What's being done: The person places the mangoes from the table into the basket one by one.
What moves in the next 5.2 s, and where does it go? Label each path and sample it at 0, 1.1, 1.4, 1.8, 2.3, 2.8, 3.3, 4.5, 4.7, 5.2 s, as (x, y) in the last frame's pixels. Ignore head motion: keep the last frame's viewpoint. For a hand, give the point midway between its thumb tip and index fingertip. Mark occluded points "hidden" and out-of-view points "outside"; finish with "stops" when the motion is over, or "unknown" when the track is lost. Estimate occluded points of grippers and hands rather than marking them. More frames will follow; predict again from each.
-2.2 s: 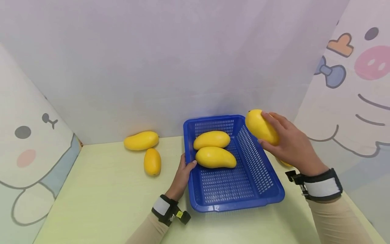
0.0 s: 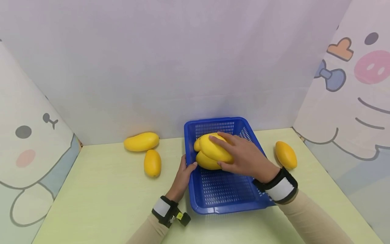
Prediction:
large yellow mango: (217, 148) (215, 163) (215, 166) (215, 170) (214, 175) (213, 176) (214, 177) (215, 180) stops
right hand: (217, 151) (214, 164) (214, 168) (213, 172) (211, 176) (210, 177) (210, 178) (211, 182) stops

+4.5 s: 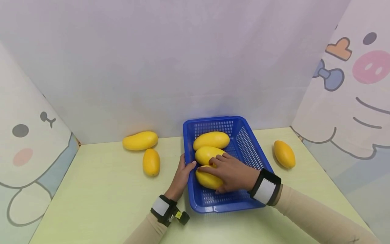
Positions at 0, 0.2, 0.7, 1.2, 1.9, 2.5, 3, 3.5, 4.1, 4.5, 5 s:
right hand: (210, 181) (210, 181) (211, 181) (210, 182) (210, 183) (210, 182) (208, 177) (208, 173) (212, 165) (217, 160) (225, 156)

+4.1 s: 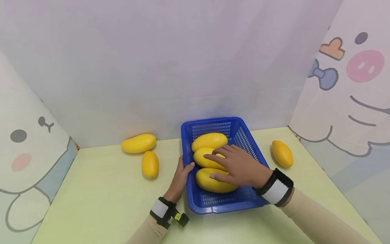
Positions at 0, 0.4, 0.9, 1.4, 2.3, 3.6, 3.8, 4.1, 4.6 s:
right hand: (210, 166) (215, 160) (223, 156) (230, 153) (242, 148) (258, 145) stops

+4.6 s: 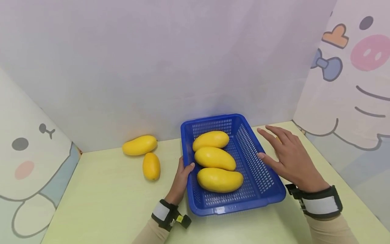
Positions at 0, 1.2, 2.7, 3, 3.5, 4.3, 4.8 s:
right hand: (261, 143) (284, 132) (281, 137) (278, 139) (277, 139) (277, 143) (277, 145)

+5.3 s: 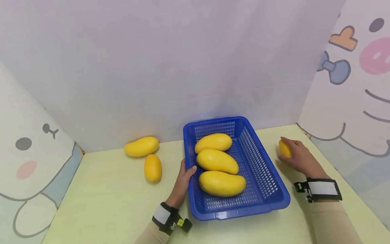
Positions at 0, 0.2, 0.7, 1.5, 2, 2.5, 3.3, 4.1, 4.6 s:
small orange-yellow mango: (288, 150) (288, 148) (289, 144) (289, 138) (286, 139) (283, 140) (274, 143) stops
right hand: (281, 147) (282, 145) (283, 139) (283, 135) (280, 136) (276, 137) (268, 141) stops

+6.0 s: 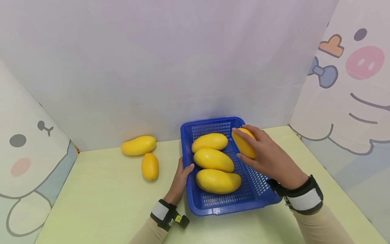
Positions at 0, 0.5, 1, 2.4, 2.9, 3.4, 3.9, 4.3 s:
small orange-yellow mango: (245, 143) (238, 142) (233, 139) (231, 144) (232, 148) (233, 149) (232, 151) (233, 153)
right hand: (238, 144) (231, 143) (227, 140) (225, 143) (227, 148) (229, 149) stops

